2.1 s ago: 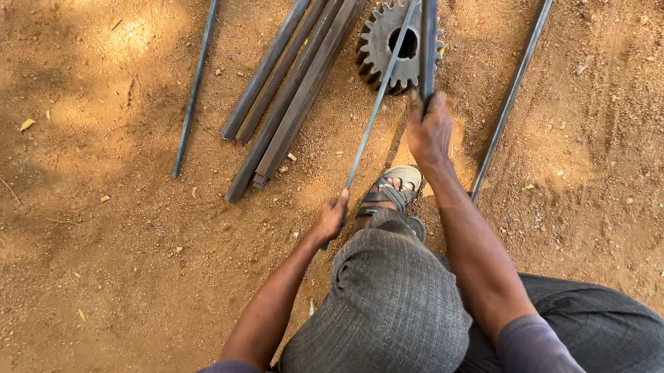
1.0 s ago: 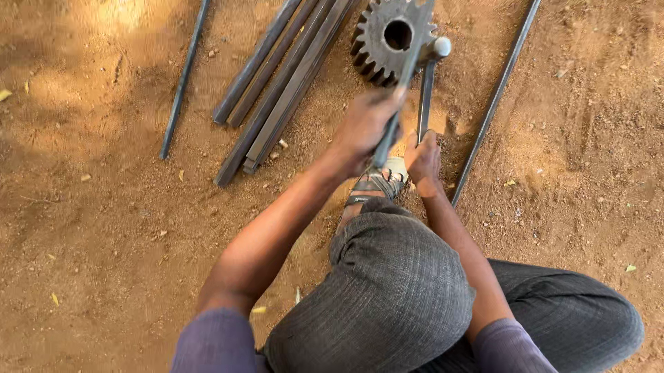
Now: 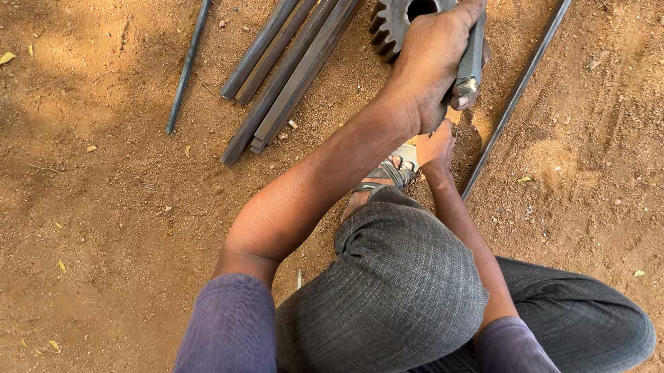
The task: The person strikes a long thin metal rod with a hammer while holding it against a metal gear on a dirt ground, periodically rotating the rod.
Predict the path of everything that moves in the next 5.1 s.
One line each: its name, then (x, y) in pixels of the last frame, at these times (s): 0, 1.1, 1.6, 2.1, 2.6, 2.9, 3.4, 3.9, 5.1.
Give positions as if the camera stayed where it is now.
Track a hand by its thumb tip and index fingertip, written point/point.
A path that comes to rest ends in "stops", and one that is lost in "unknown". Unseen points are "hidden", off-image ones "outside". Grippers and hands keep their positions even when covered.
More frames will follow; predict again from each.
long thin square metal rod: (475, 36) (398, 69) (397, 64) (447, 31) (476, 21) (483, 23) (430, 50) (390, 74) (435, 37)
metal-handled hammer: hidden (501, 29) (451, 67) (442, 73) (443, 74) (443, 74) (444, 74) (456, 51) (443, 72)
left hand: outside/(485, 43) (355, 146)/(350, 168) (357, 140)/(357, 160) (440, 44)/(437, 75) outside/(496, 11) outside/(503, 5) (422, 68)/(418, 99) (343, 163)/(331, 181) (415, 73)/(420, 97)
right hand: (425, 129)/(436, 124) (452, 79)/(454, 85) (430, 113)/(437, 120) (422, 120)/(428, 127) (423, 126)/(432, 124) (425, 127)/(433, 127) (426, 121)/(428, 127) (430, 103)/(432, 118) (426, 120)/(430, 127)

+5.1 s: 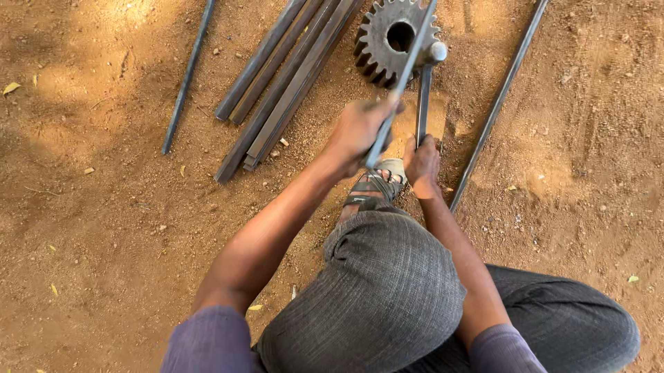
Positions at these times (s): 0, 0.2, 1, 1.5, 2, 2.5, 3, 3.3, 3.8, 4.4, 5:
long thin square metal rod: (410, 64) (432, 59) (453, 59) (449, 58) (369, 86) (364, 111) (362, 121) (361, 121) (392, 89) (447, 68) (453, 71)
metal-handled hammer: (424, 93) hidden hidden hidden (424, 95) (472, 54) (463, 45) (439, 59) (429, 91) hidden hidden
left hand: (393, 96)/(400, 117) (421, 41)/(442, 77) (446, 35)/(485, 54) (443, 30)/(488, 45) (313, 166)/(309, 187) (301, 218)/(301, 237) (297, 234)/(299, 247) (296, 237)/(296, 248) (359, 137)/(368, 169) (435, 50)/(455, 76) (443, 40)/(462, 74)
right hand: (411, 138)/(415, 145) (409, 138)/(418, 141) (413, 151)/(423, 136) (413, 152)/(420, 145) (411, 135)/(418, 143) (435, 96)/(439, 102) (432, 89)/(436, 94) (423, 108)/(431, 107) (418, 136)/(425, 142) (418, 143)/(427, 135) (414, 142)/(427, 130)

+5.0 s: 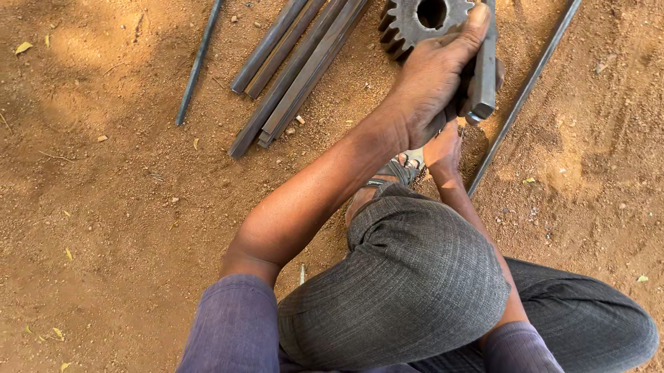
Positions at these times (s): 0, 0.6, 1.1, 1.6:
long thin square metal rod: (487, 47) (422, 61) (386, 95) (383, 99)
metal-handled hammer: hidden (451, 74) (461, 58) (455, 41)
left hand: (481, 10)/(495, 51) (399, 109)/(402, 125) (317, 212)/(308, 229) (315, 215)/(306, 238)
right hand: (430, 124)/(445, 113) (435, 124)/(438, 129) (437, 111)/(438, 120) (436, 90)/(440, 99)

